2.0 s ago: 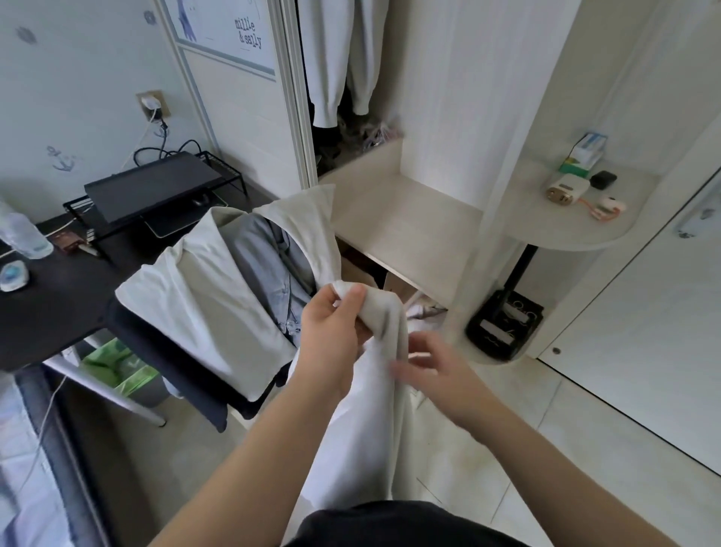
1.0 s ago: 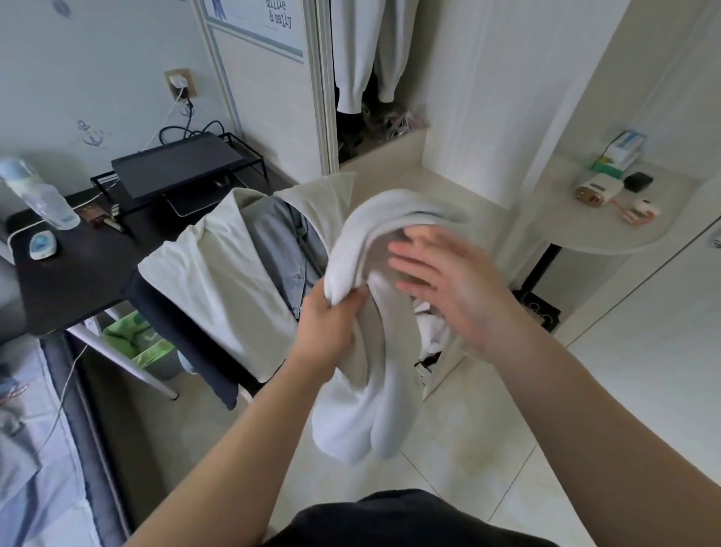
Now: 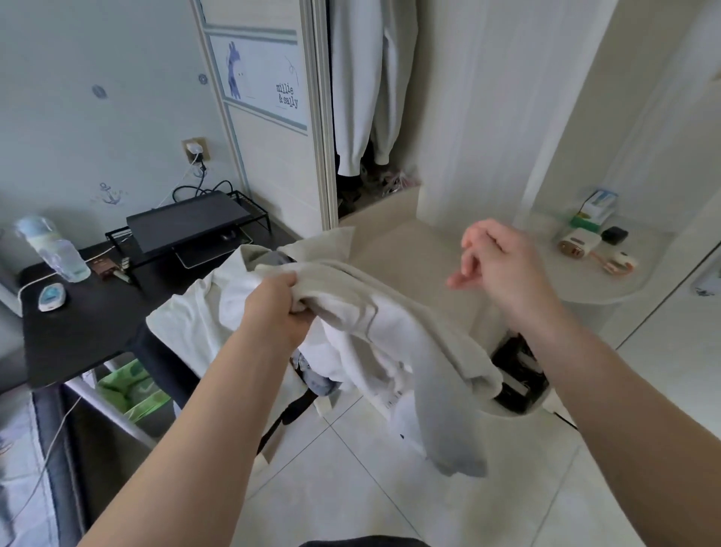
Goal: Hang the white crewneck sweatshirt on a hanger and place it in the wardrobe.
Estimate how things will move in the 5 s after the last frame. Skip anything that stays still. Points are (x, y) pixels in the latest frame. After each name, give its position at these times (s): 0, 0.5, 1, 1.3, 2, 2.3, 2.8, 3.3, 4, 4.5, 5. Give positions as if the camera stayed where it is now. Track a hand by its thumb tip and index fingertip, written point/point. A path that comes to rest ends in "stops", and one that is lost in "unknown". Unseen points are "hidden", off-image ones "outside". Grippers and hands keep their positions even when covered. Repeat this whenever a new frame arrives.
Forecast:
white crewneck sweatshirt: (383, 344) (342, 354) (357, 356) (406, 340) (421, 342) (345, 356) (347, 371) (365, 367) (327, 388) (370, 395) (407, 376)
left hand: (295, 275)/(300, 273) (324, 260)/(325, 255) (283, 245)/(282, 247) (369, 265)/(340, 216) (350, 170)/(351, 207) (393, 162)/(376, 205) (324, 216)/(309, 255) (323, 238)/(331, 250) (294, 231)/(283, 251) (345, 314)/(310, 337) (318, 335)/(315, 348)
right hand: (473, 235)/(462, 251) (326, 361)/(351, 357) (405, 244)/(428, 268) (396, 185)/(397, 215) (472, 215)/(472, 237) (398, 258)/(390, 248) (386, 212)/(364, 219) (415, 275)/(418, 308) (380, 342)/(385, 350) (371, 256)/(374, 265) (433, 207)/(433, 216)

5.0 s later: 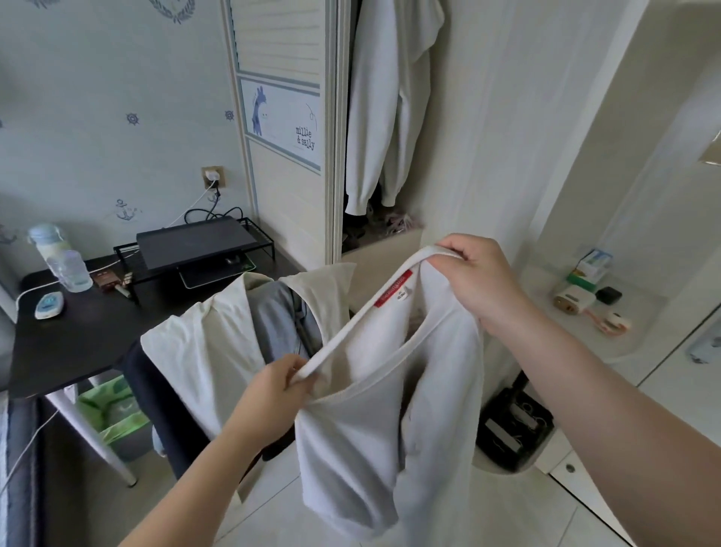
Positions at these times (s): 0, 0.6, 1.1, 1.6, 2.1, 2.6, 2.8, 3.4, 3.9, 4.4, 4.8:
white crewneck sweatshirt: (394, 423) (360, 261) (407, 52) (459, 7) outside (475, 0) (466, 2) (417, 42) (394, 101) (331, 304) (255, 490)
white wire hanger: hidden hidden hidden hidden outside outside outside outside outside (542, 420) outside
left hand: (309, 372)/(305, 384) (316, 74)/(308, 98) outside outside outside outside outside outside outside (508, 57)/(442, 98) (553, 325)/(444, 316)
right hand: (431, 259)/(430, 267) (451, 125)/(450, 133) outside outside outside outside outside outside outside (545, 331)/(532, 388) outside

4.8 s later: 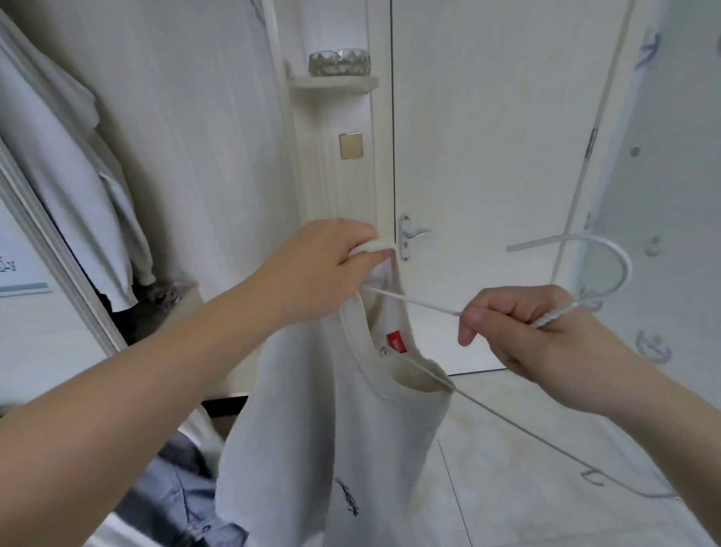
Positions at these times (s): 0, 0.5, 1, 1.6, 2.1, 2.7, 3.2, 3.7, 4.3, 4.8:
white crewneck sweatshirt: (332, 434) (448, 488) (434, 497) (415, 505) (443, 514) (405, 535) (344, 534) outside outside outside
white wire hanger: (490, 361) (543, 429) (536, 447) (485, 469) (479, 452) (443, 383) (389, 402) (334, 477) (403, 517) (455, 513)
left hand: (386, 246)/(351, 271) (484, 337)/(431, 348) (505, 346)/(461, 367) (518, 388)/(470, 406) (457, 386)/(432, 385) (392, 383)/(381, 397) (334, 420)/(323, 435) (277, 484)/(288, 485) (350, 470)/(353, 483) (305, 438)/(313, 444)
right hand: (466, 314)/(467, 351) (552, 382)/(560, 413) (548, 408)/(560, 441) (493, 416)/(496, 453) (522, 381)/(512, 428) (438, 476)/(434, 426) (410, 546)/outside (471, 484)/(475, 489) (412, 496)/(431, 493) (454, 459)/(451, 488)

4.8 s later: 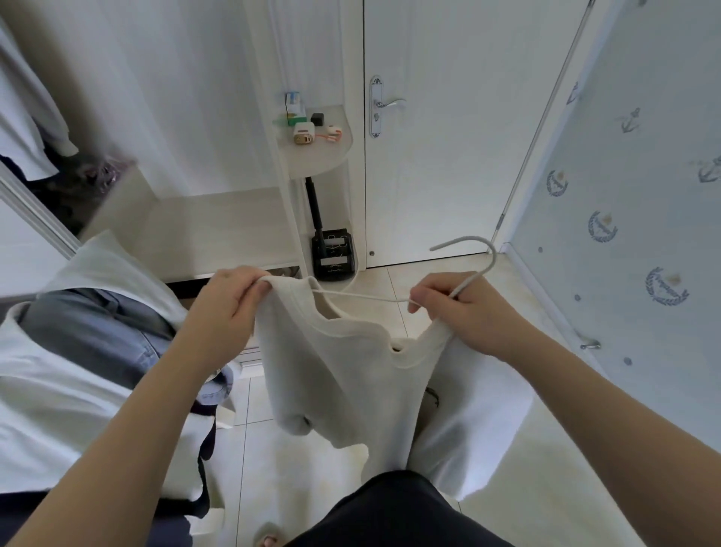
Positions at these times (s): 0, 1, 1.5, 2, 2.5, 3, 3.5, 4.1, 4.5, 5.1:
white crewneck sweatshirt: (383, 383) (388, 397) (410, 406) (400, 406) (363, 403) (398, 415) (389, 423) (309, 399) (271, 384) (281, 397)
white wire hanger: (411, 338) (429, 350) (437, 348) (446, 358) (416, 355) (424, 351) (416, 363) (391, 308) (350, 243) (331, 241)
left hand: (264, 281)/(274, 289) (224, 293)/(236, 286) (297, 316)/(303, 314) (277, 311)/(288, 308) (286, 292)/(303, 292) (291, 310)/(302, 304) (313, 331)/(322, 343) (304, 300)/(301, 308) (253, 276)/(253, 287) (239, 279)/(239, 293)
right hand: (414, 291)/(410, 313) (419, 310)/(423, 331) (434, 306)/(436, 328) (445, 317)/(446, 338) (414, 319)/(420, 341) (408, 313)/(412, 333) (407, 331)/(412, 350) (411, 286)/(415, 273) (311, 347)/(298, 310) (319, 374)/(323, 368)

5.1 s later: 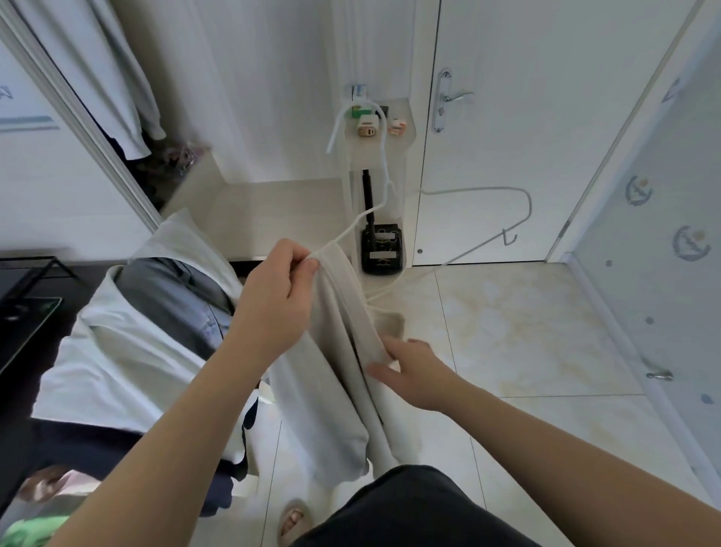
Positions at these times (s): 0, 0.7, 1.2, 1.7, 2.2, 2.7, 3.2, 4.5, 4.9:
white crewneck sweatshirt: (336, 378) (349, 364) (388, 360) (425, 354) (413, 359) (428, 349) (390, 333) (401, 318) (406, 321)
white wire hanger: (400, 231) (362, 278) (414, 291) (435, 264) (459, 277) (456, 270) (403, 232) (410, 205) (418, 215)
left hand: (310, 260)/(308, 273) (275, 280)/(284, 280) (343, 275)/(344, 285) (340, 248)/(339, 258) (318, 240)/(322, 248) (338, 236)/(343, 239) (294, 219)/(297, 219) (298, 196)/(308, 199) (307, 205)/(318, 205)
right hand: (371, 361)/(373, 357) (482, 316)/(488, 316) (417, 271)/(425, 260) (469, 242)/(493, 256) (467, 224)/(465, 246) (447, 222)/(454, 247) (516, 267)/(511, 264) (560, 231)/(560, 228) (560, 236)/(559, 247)

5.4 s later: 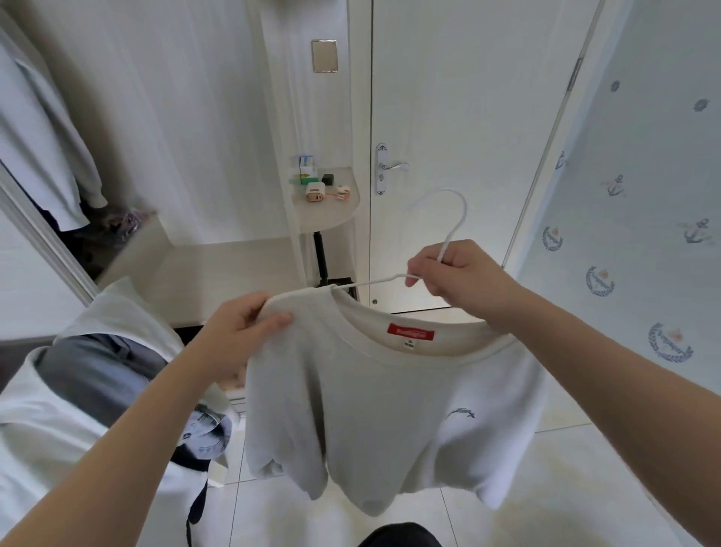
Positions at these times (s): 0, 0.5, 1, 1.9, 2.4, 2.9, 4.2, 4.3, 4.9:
white crewneck sweatshirt: (383, 406) (372, 429) (367, 438) (346, 384) (341, 361) (272, 297) (57, 33) (52, 8) outside
white wire hanger: (411, 316) (420, 336) (386, 345) (350, 282) (329, 247) (251, 189) outside outside outside
left hand: (289, 315)/(289, 318) (279, 308)/(251, 302) (286, 303)/(297, 305) (242, 273)/(247, 283) (220, 228)/(223, 238) (197, 159)/(201, 168) outside outside outside
right hand: (411, 262)/(409, 285) (428, 291)/(419, 308) (388, 301)/(376, 316) (485, 307)/(486, 310) (442, 271)/(447, 280) (300, 230)/(289, 233) outside outside outside

